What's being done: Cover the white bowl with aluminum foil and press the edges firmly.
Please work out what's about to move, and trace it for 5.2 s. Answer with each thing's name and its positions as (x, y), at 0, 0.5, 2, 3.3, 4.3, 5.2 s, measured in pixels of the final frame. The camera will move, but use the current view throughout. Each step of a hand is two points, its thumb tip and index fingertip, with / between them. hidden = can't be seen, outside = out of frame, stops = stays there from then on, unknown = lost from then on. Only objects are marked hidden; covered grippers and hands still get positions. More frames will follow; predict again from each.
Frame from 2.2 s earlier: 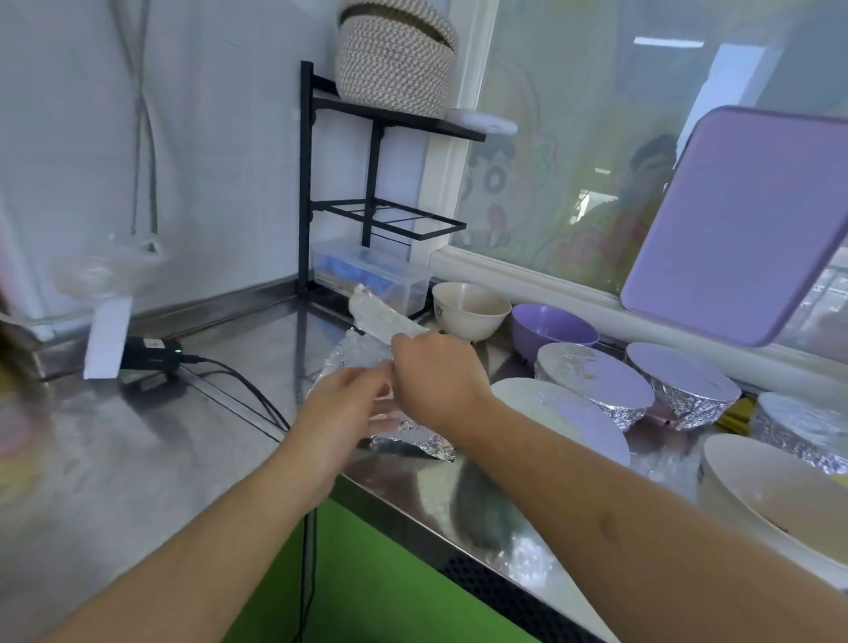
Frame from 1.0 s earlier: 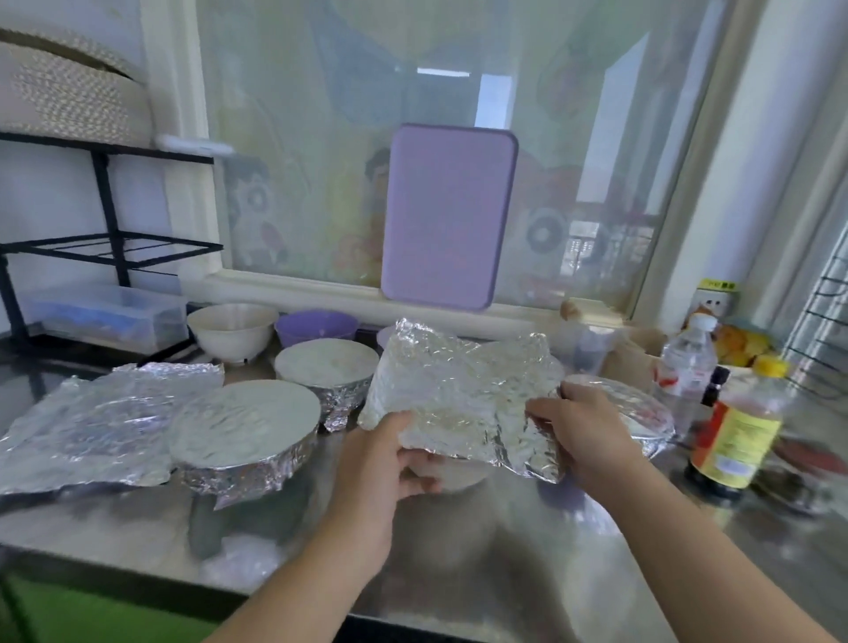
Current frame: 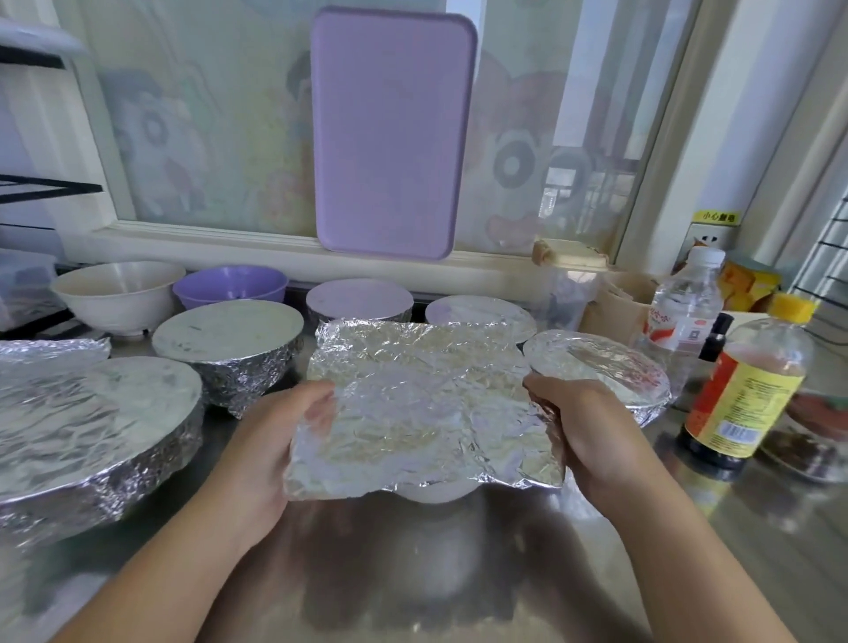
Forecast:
aluminum foil sheet: (424, 408) (422, 414) (436, 412) (430, 441) (421, 443) (437, 442)
left hand: (342, 384)/(362, 392) (319, 395)/(354, 401) (516, 412)/(463, 354) (466, 413)/(454, 358) (407, 377)/(411, 382) (445, 410)/(431, 411)
right hand: (527, 385)/(553, 413) (516, 394)/(527, 406) (529, 414)/(525, 426) (437, 365)/(431, 384) (458, 426)/(469, 408) (441, 377)/(434, 373)

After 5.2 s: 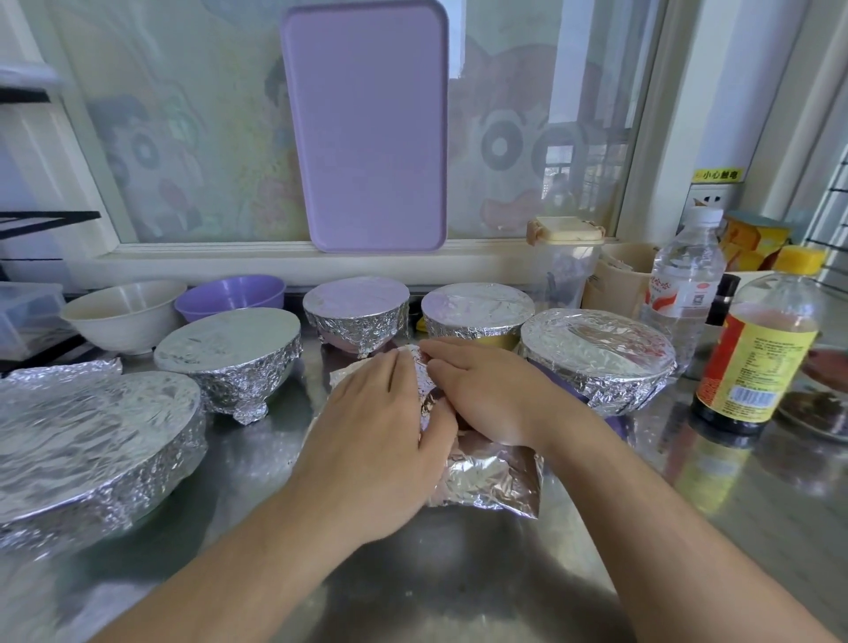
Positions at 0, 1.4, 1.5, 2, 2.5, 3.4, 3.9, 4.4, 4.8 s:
aluminum foil sheet: (435, 431) (425, 424) (426, 427) (418, 415) (415, 424) (413, 417) (413, 419) (412, 416) (411, 396)
left hand: (435, 398)/(426, 400) (413, 403)/(399, 363) (417, 389)/(400, 339) (400, 362)/(395, 317) (400, 339)/(411, 356) (393, 349)/(394, 323) (398, 359)/(390, 316) (405, 365)/(409, 331) (423, 424)/(391, 328)
right hand: (434, 366)/(430, 363) (437, 357)/(438, 385) (438, 350)/(444, 393) (433, 349)/(438, 372) (425, 354)/(410, 359) (414, 355)/(420, 364) (411, 341)/(421, 332) (436, 363)/(440, 358) (419, 430)/(431, 323)

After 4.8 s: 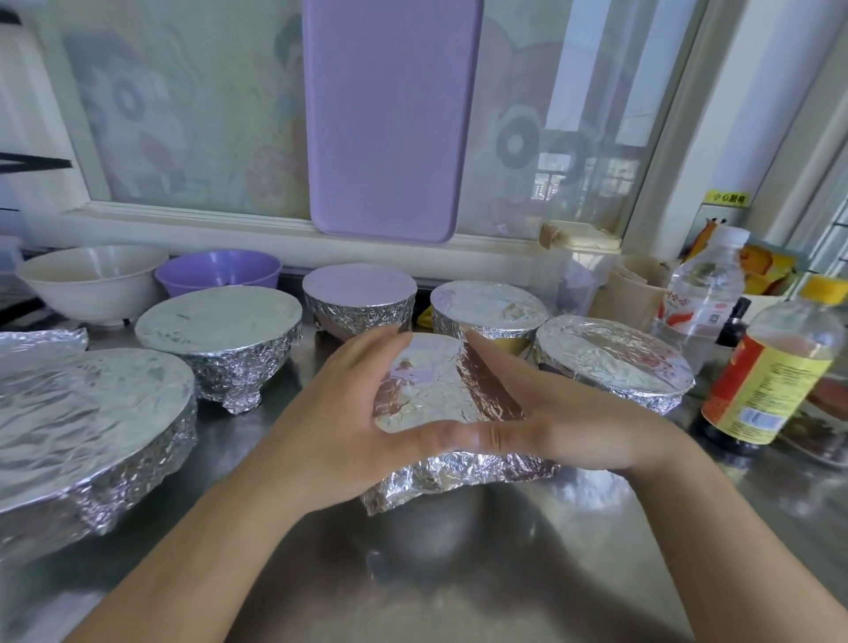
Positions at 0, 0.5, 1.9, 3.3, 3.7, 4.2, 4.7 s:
aluminum foil sheet: (440, 398) (438, 400) (427, 390) (422, 390) (421, 390) (414, 385) (413, 393)
white bowl: (440, 418) (438, 419) (427, 408) (423, 410) (421, 409) (414, 405) (413, 409)
left hand: (468, 432)/(416, 322) (457, 497)/(417, 320) (450, 479)/(403, 309) (439, 482)/(395, 311) (421, 483)/(385, 312) (408, 462)/(356, 302) (424, 476)/(386, 308)

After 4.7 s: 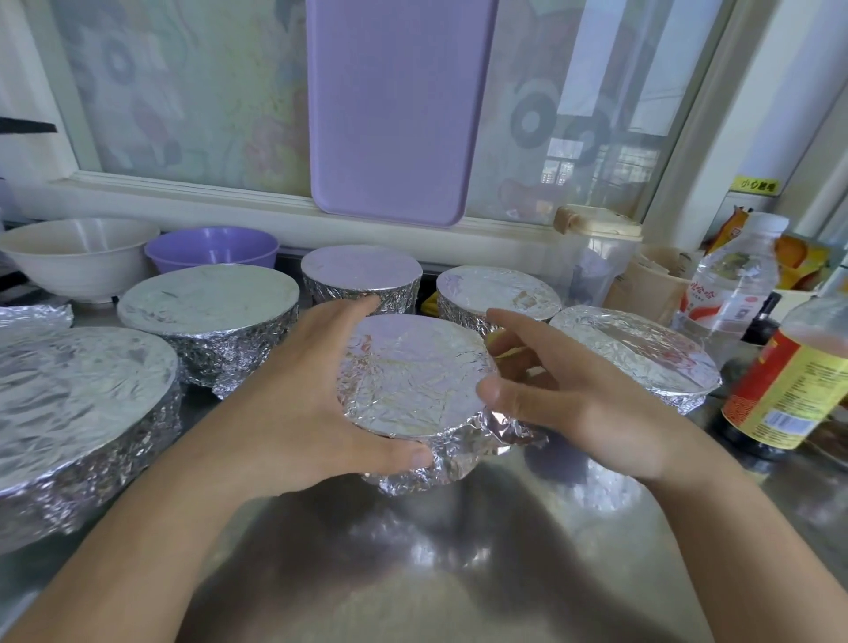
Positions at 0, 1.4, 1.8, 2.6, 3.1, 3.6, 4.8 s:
aluminum foil sheet: (417, 384) (429, 382) (420, 385) (417, 386) (414, 382) (429, 377) (430, 372)
left hand: (428, 477)/(390, 291) (441, 480)/(415, 296) (431, 510)/(410, 295) (433, 467)/(399, 296) (427, 414)/(372, 297) (445, 462)/(415, 334) (423, 468)/(382, 298)
right hand: (481, 400)/(472, 310) (443, 488)/(472, 293) (475, 352)/(492, 289) (477, 366)/(479, 311) (474, 376)/(469, 327) (450, 453)/(483, 281) (453, 470)/(474, 288)

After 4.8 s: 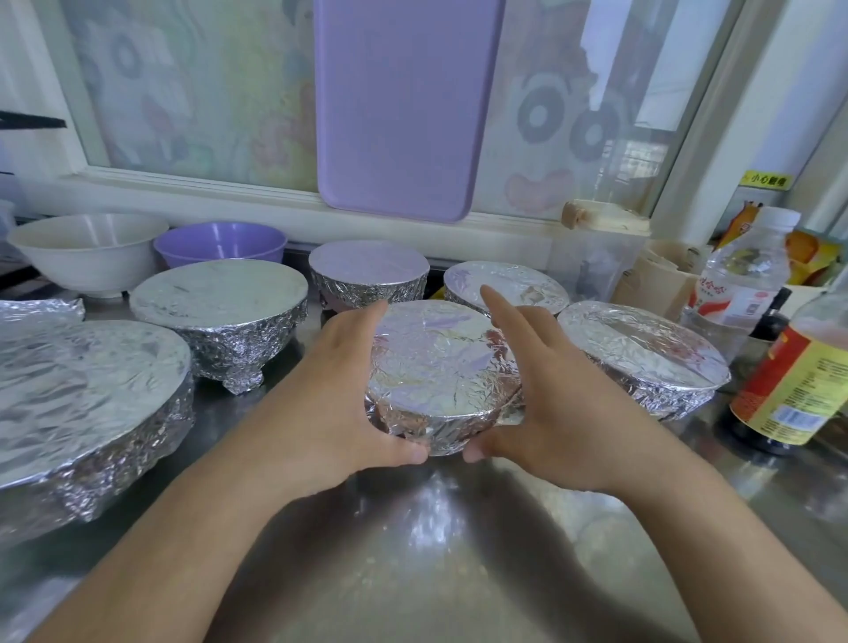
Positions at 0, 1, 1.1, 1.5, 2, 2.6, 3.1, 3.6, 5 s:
left hand: (433, 461)/(392, 292) (439, 469)/(388, 290) (442, 469)/(389, 285) (443, 463)/(386, 278) (441, 379)/(372, 283) (474, 428)/(393, 289) (459, 474)/(408, 288) (461, 475)/(408, 285) (452, 472)/(406, 289)
right hand: (463, 463)/(484, 282) (454, 451)/(503, 280) (447, 456)/(501, 280) (437, 463)/(492, 275) (511, 326)/(508, 308) (500, 343)/(500, 365) (480, 425)/(486, 362) (456, 468)/(487, 343) (488, 324)/(474, 310)

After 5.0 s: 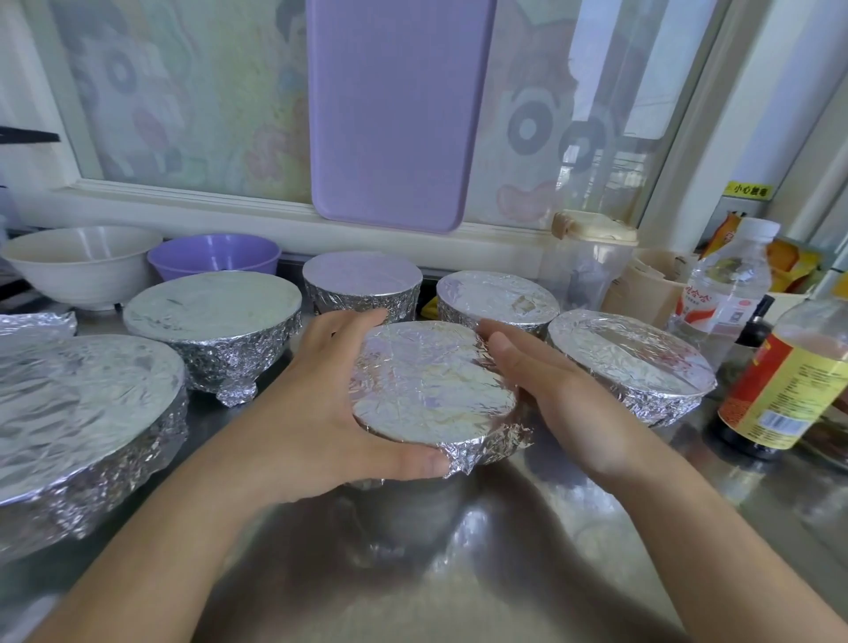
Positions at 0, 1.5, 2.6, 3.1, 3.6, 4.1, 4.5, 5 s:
white bowl: (431, 404) (435, 405) (436, 405) (437, 406) (436, 409) (442, 417) (439, 411) (440, 410)
left hand: (445, 483)/(399, 301) (454, 499)/(397, 291) (454, 498)/(395, 298) (450, 489)/(392, 298) (440, 496)/(394, 298) (442, 498)/(392, 305) (449, 496)/(388, 295) (442, 488)/(383, 300)
right hand: (479, 336)/(466, 321) (471, 479)/(457, 344) (464, 490)/(421, 380) (462, 485)/(420, 393) (471, 328)/(480, 313) (496, 330)/(467, 321) (492, 329)/(470, 346) (498, 332)/(476, 346)

